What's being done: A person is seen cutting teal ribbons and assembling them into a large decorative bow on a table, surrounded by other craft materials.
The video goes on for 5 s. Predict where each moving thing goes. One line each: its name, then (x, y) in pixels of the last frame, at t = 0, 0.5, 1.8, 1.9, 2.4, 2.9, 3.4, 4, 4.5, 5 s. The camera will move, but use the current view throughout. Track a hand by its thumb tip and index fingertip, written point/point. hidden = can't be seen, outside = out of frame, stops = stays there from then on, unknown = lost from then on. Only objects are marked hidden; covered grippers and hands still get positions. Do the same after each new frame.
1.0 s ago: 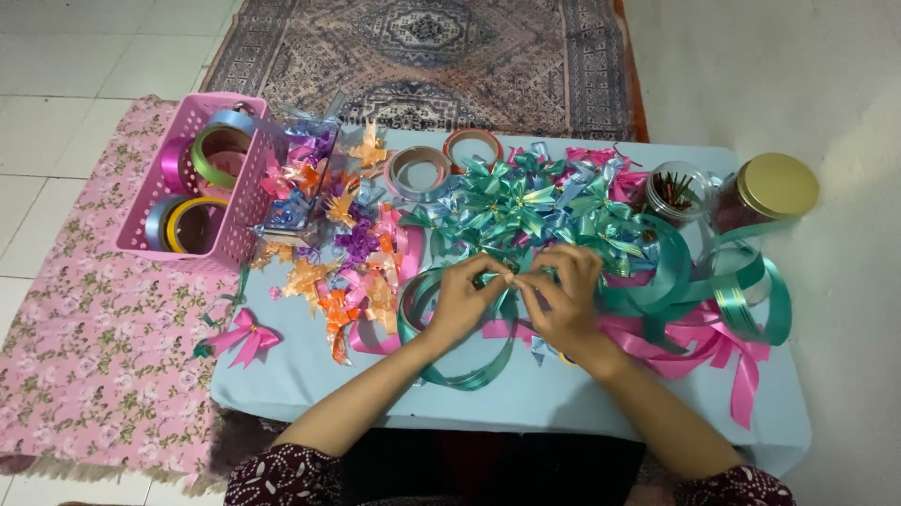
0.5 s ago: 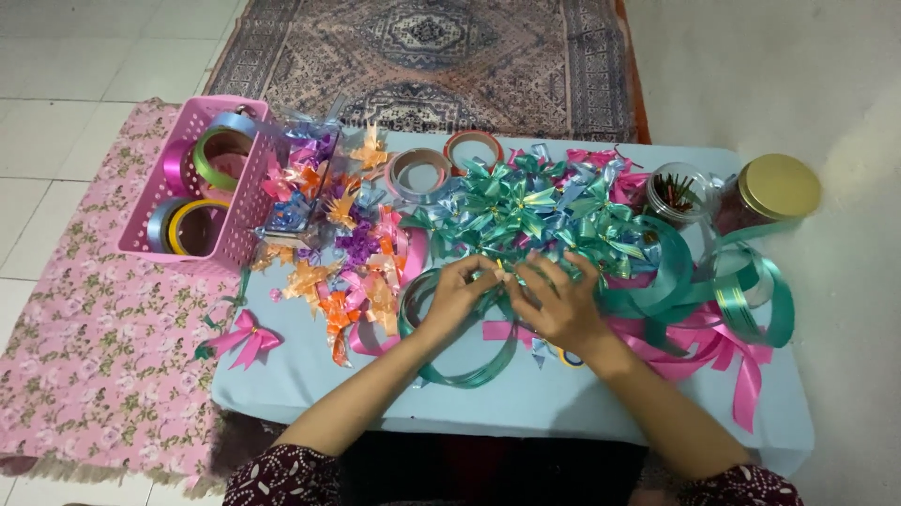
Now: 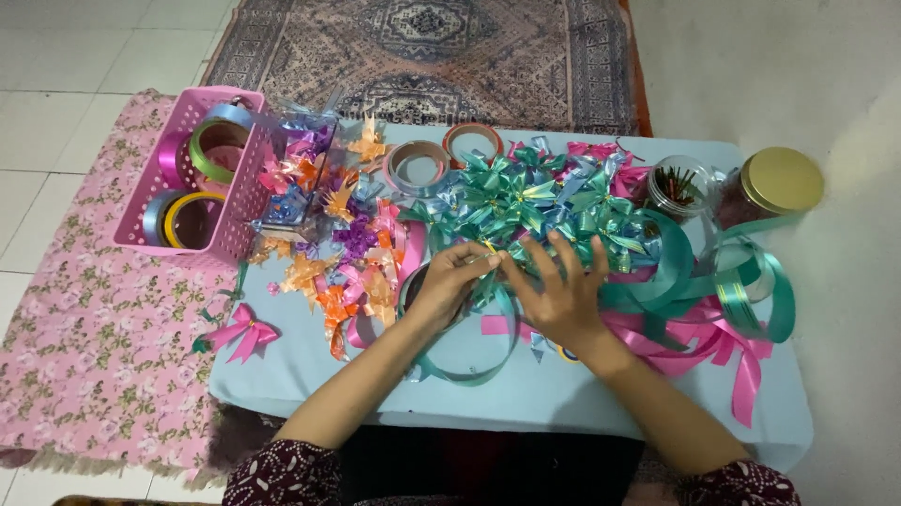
small teal ribbon bow with gold tie: (494, 263) (506, 264) (510, 275) (511, 274) (514, 277) (525, 287) (522, 289) (520, 284) (507, 279) (511, 275)
left hand: (503, 259)/(501, 258) (504, 262)/(502, 258) (514, 276)/(513, 265) (514, 278)/(511, 264) (512, 282)/(512, 275) (517, 288)/(520, 299) (516, 285)/(508, 301) (513, 280)/(518, 275) (506, 273)/(508, 267) (509, 282)/(512, 271)
right hand: (517, 263)/(504, 257) (518, 267)/(526, 252) (517, 269)/(517, 257) (516, 269)/(517, 266) (520, 268)/(521, 272) (517, 276)/(518, 281) (523, 283)/(523, 277) (529, 265)/(518, 285) (512, 286)/(505, 273) (520, 277)/(512, 275)

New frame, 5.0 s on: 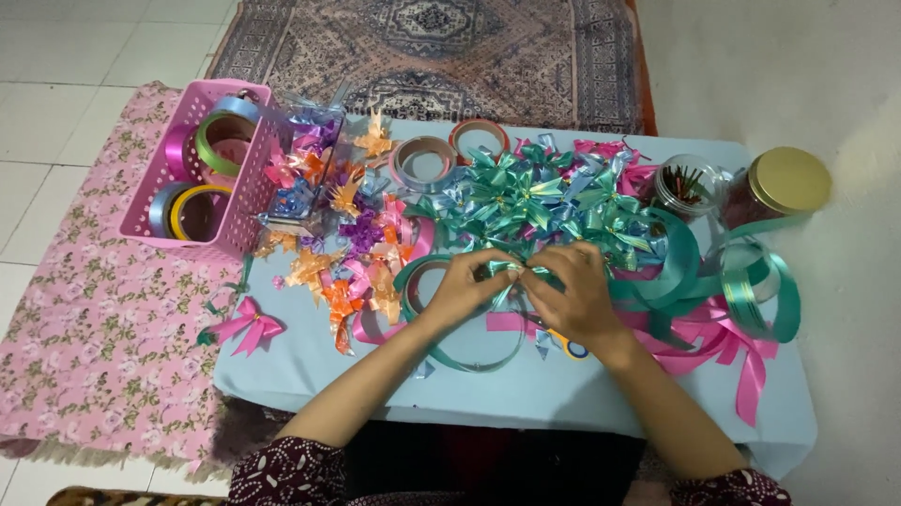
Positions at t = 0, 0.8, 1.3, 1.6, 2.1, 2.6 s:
small teal ribbon bow with gold tie: (518, 273) (514, 278) (526, 285) (534, 293) (533, 294) (528, 284)
left hand: (515, 279)/(518, 268) (514, 275)/(513, 272) (521, 286)/(523, 281) (526, 287)/(523, 289) (523, 287)/(522, 294) (521, 282)/(518, 282)
right hand: (526, 275)/(519, 273) (522, 271)/(519, 274) (527, 285)/(533, 279) (525, 291)/(533, 284) (526, 292)/(533, 286) (536, 274)/(532, 264)

